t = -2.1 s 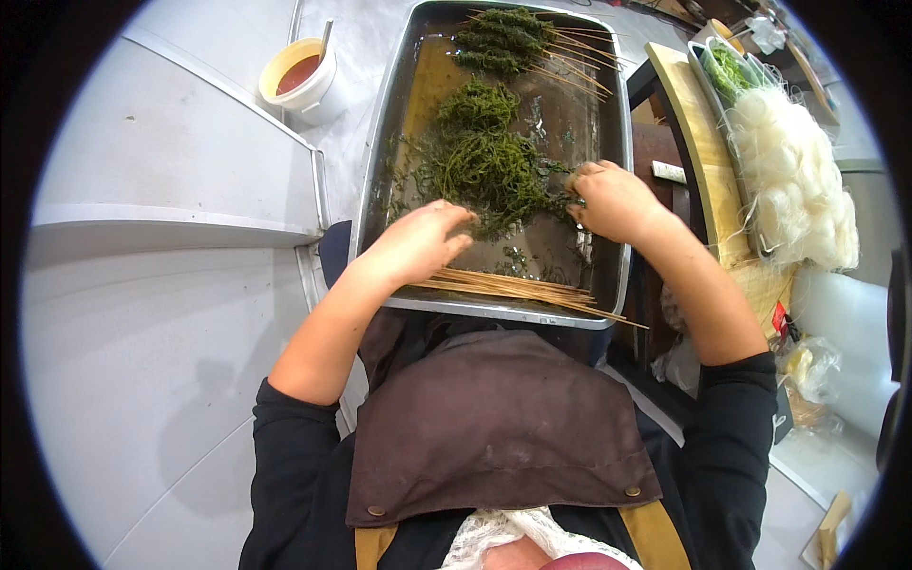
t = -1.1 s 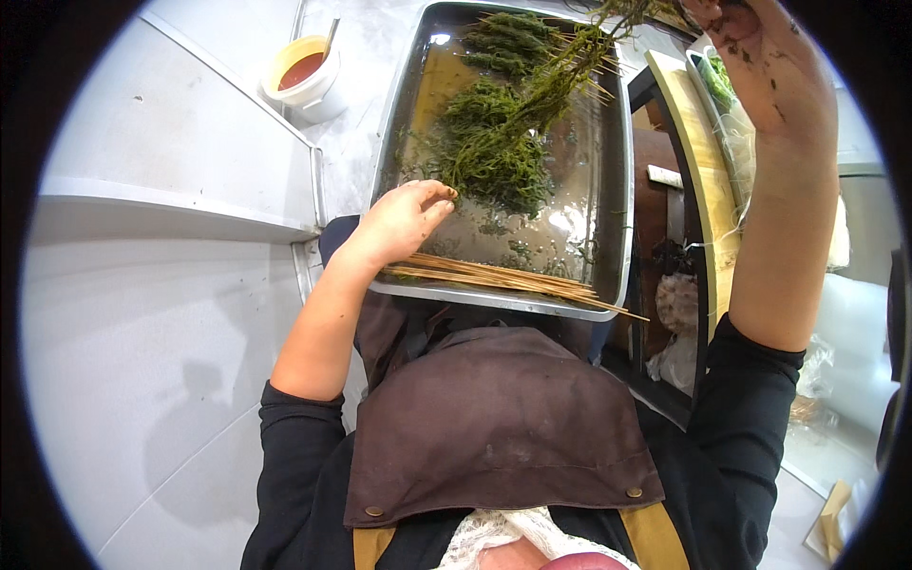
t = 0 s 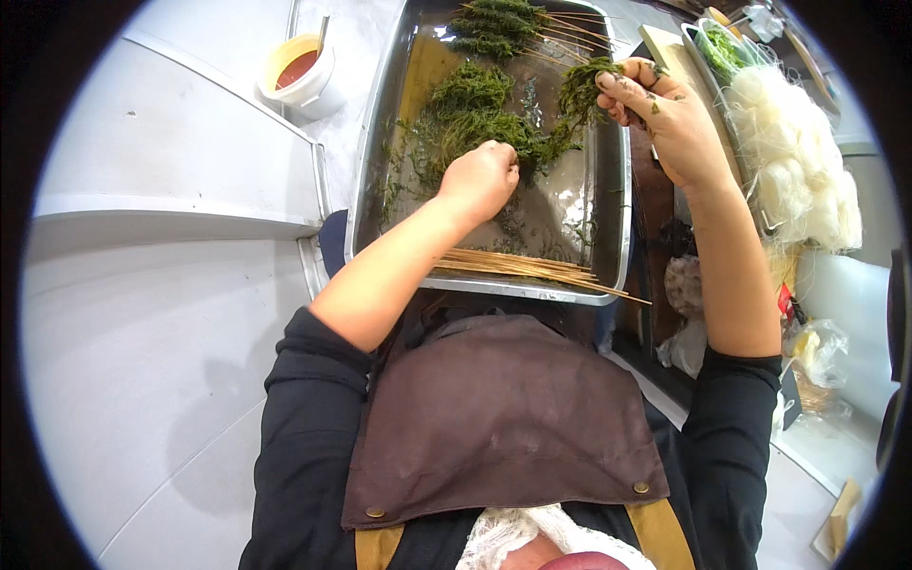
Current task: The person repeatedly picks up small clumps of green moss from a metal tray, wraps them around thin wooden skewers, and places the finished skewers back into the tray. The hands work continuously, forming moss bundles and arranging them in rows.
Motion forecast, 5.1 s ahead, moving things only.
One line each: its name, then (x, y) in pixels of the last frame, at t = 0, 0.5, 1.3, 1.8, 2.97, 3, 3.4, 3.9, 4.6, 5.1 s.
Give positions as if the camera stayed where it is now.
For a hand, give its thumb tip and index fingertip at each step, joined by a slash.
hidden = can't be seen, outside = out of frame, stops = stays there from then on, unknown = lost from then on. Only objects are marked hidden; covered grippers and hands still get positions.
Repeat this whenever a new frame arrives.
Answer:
green moss clump: (581, 91) (554, 74) (550, 32) (525, 81) (523, 135) (523, 136) (490, 154) (469, 154) (505, 175) (480, 177)
left hand: (514, 169)/(508, 160) (531, 66)/(533, 59) (545, 65)/(534, 51) (502, 85)/(516, 85) (498, 159)/(508, 119) (499, 160)/(505, 122) (491, 162)/(491, 148) (448, 123)/(448, 114) (477, 181)/(476, 169) (463, 186)/(462, 170)
right hand: (605, 80)/(605, 82) (569, 86)/(566, 75) (555, 45)/(555, 31) (553, 84)/(555, 84) (499, 146)/(494, 162) (501, 145)/(496, 164) (499, 149)/(506, 151) (493, 172)/(488, 165) (497, 158)/(484, 153) (504, 186)/(501, 180)

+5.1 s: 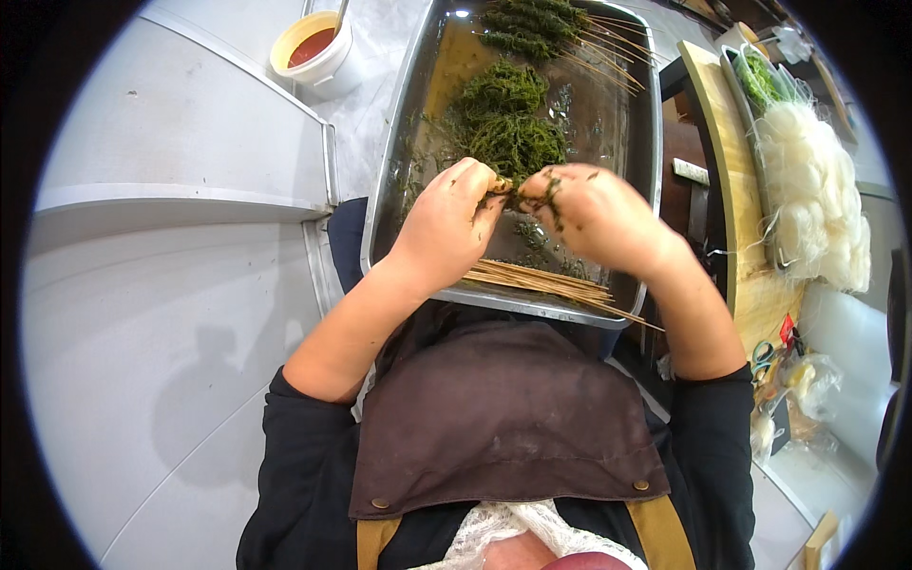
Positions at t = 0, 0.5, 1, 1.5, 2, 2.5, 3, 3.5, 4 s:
green moss clump: (513, 192) (515, 177) (531, 183) (520, 204) (510, 166) (513, 177) (531, 174) (524, 171) (520, 174)
left hand: (494, 199)/(494, 183) (489, 188)/(482, 176) (499, 197)/(500, 183) (491, 208)/(488, 200) (485, 175)/(470, 171) (518, 197)/(506, 189) (496, 191)/(482, 171) (501, 183)/(494, 190) (510, 183)/(515, 161)
right hand: (538, 206)/(535, 198) (519, 217)/(518, 210) (523, 197)/(514, 194) (528, 192)/(521, 184) (515, 195)/(509, 190) (526, 182)/(531, 166) (551, 154)/(559, 136) (536, 172)/(541, 152) (537, 172)/(532, 163)

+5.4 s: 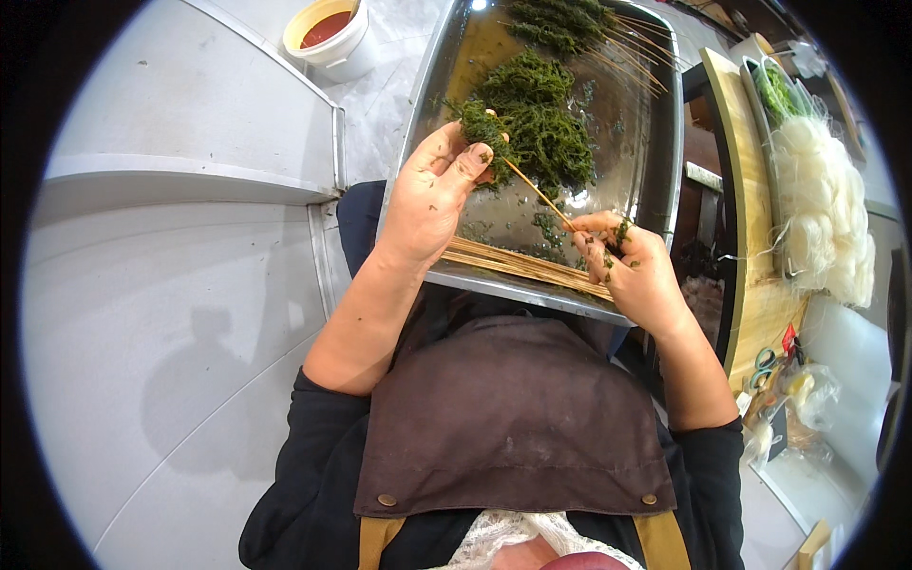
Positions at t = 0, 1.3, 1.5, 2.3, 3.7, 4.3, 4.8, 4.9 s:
green moss clump: (484, 138) (488, 144) (502, 155) (551, 263) stops
thin wooden skewer: (547, 201) (549, 196) (545, 195) (580, 282) (605, 287) stops
left hand: (480, 150)/(486, 123) (489, 132)/(505, 129) (513, 147)/(524, 142) (540, 236)/(531, 223) (498, 166)/(494, 160) (386, 110)/(387, 107) (325, 151)/(327, 135) (340, 140)/(343, 126)
right hand: (582, 245)/(568, 232) (562, 214)/(553, 208) (547, 202)/(542, 199) (585, 258)/(587, 254) (554, 190)/(561, 176) (555, 163)/(553, 157) (567, 187)/(574, 160) (552, 185)/(562, 163)

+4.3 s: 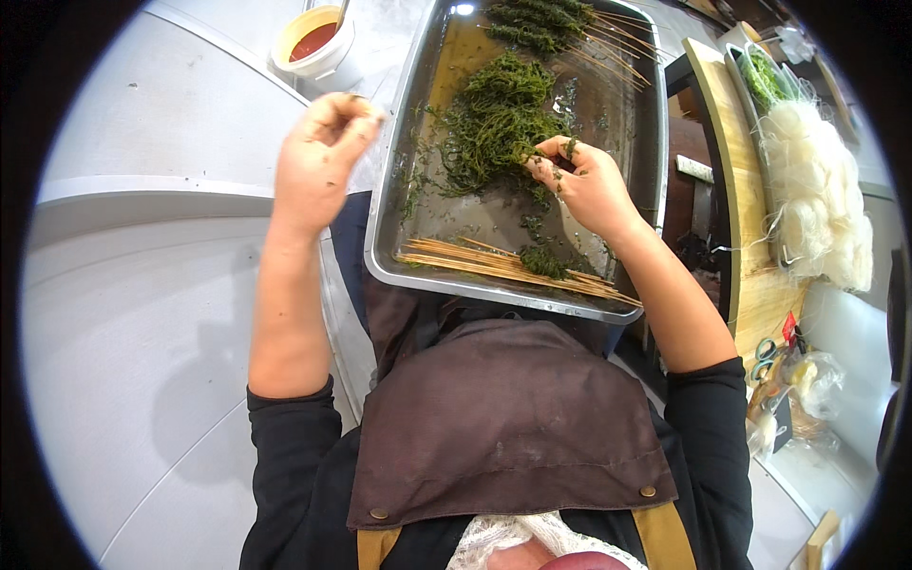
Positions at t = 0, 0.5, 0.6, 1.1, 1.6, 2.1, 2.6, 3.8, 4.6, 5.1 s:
green moss clump: hidden hidden (528, 166) (581, 48) (581, 33) (589, 101) (553, 146) (531, 141) (560, 131) (603, 61)
left hand: (366, 122)/(367, 119) (314, 164)/(315, 148) (327, 153)/(329, 139) (397, 142)/(407, 130) (463, 67)/(453, 26) (518, 121)/(522, 103) (448, 139)/(457, 134) (478, 133)/(492, 126) (471, 68)/(492, 70) (481, 142)/(475, 125)
right hand: (539, 163)/(537, 158) (553, 187)/(558, 160) (537, 186)/(547, 164) (637, 20)/(627, 15) (629, 22)/(619, 14) (640, 98)/(635, 90) (637, 140)/(633, 139) (575, 110)/(562, 104) (606, 132)/(597, 132) outside

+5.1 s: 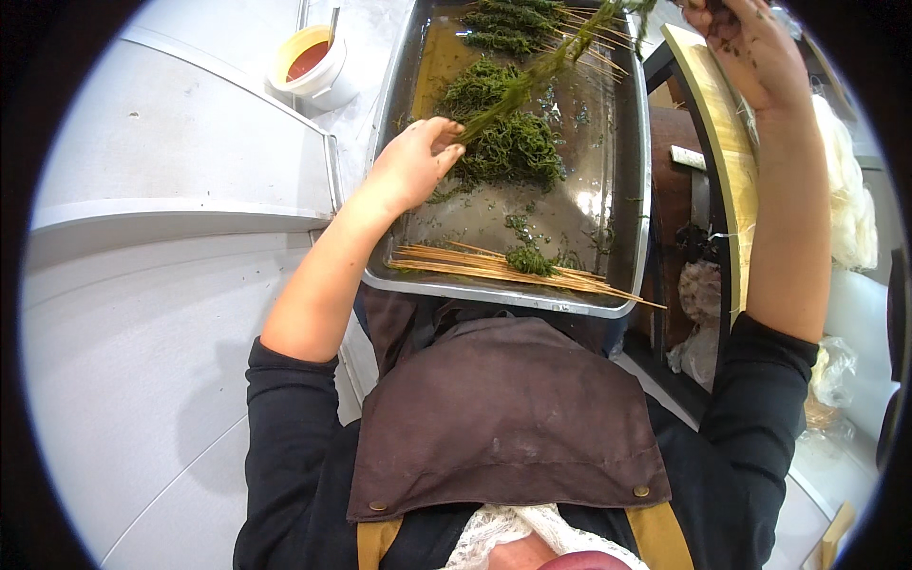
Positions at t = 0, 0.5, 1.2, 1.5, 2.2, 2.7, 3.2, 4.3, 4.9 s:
green moss clump: (563, 54) (615, 33) (587, 37) (543, 16) (549, 52) (548, 64) (508, 101) (549, 134) (497, 146)
left hand: (461, 148)/(455, 132) (475, 171)/(459, 165) outside outside (571, 72)/(582, 60) (527, 82)/(539, 78) (478, 86)/(508, 74) (513, 155)/(518, 123) (478, 126)/(477, 116)

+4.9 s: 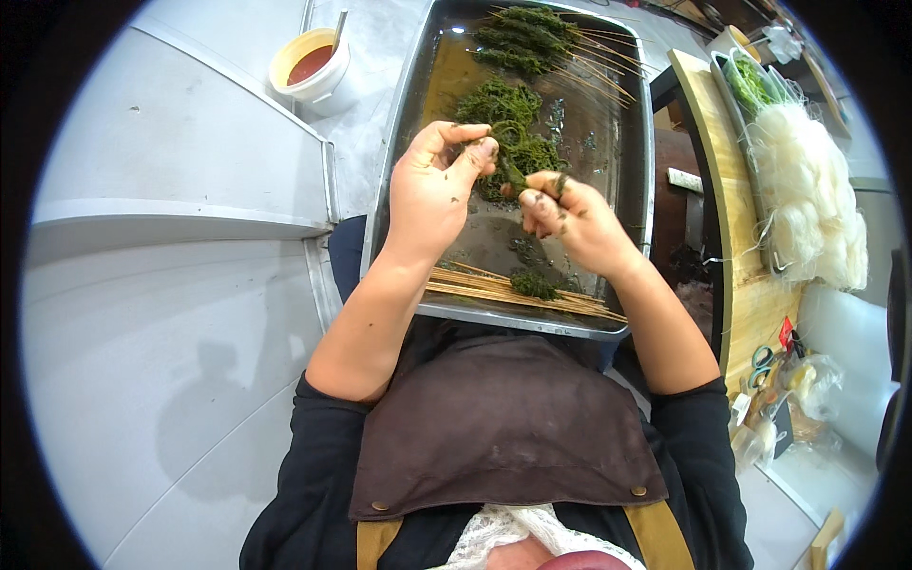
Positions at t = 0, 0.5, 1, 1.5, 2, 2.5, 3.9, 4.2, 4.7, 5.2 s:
green moss clump: (510, 171) (515, 184) (523, 200) (521, 207) (512, 195) (523, 194) (520, 230) (527, 219) (522, 195) (515, 201)
left hand: (495, 151)/(493, 140) (505, 186)/(501, 172) (503, 205)/(507, 193) (505, 211)/(506, 202) (490, 209)/(488, 193) (493, 209)/(493, 196) (497, 228)/(498, 223) (516, 225)/(506, 216) (503, 213)/(499, 212) (503, 210)/(511, 188)
right hand: (526, 196)/(520, 185) (529, 212)/(526, 202) (542, 190)/(529, 182) (533, 216)/(533, 202) (521, 235)/(518, 230) (525, 214)/(517, 212) (517, 217)/(520, 207) (519, 200)/(520, 188) (535, 195)/(535, 175) (533, 199)/(527, 185)

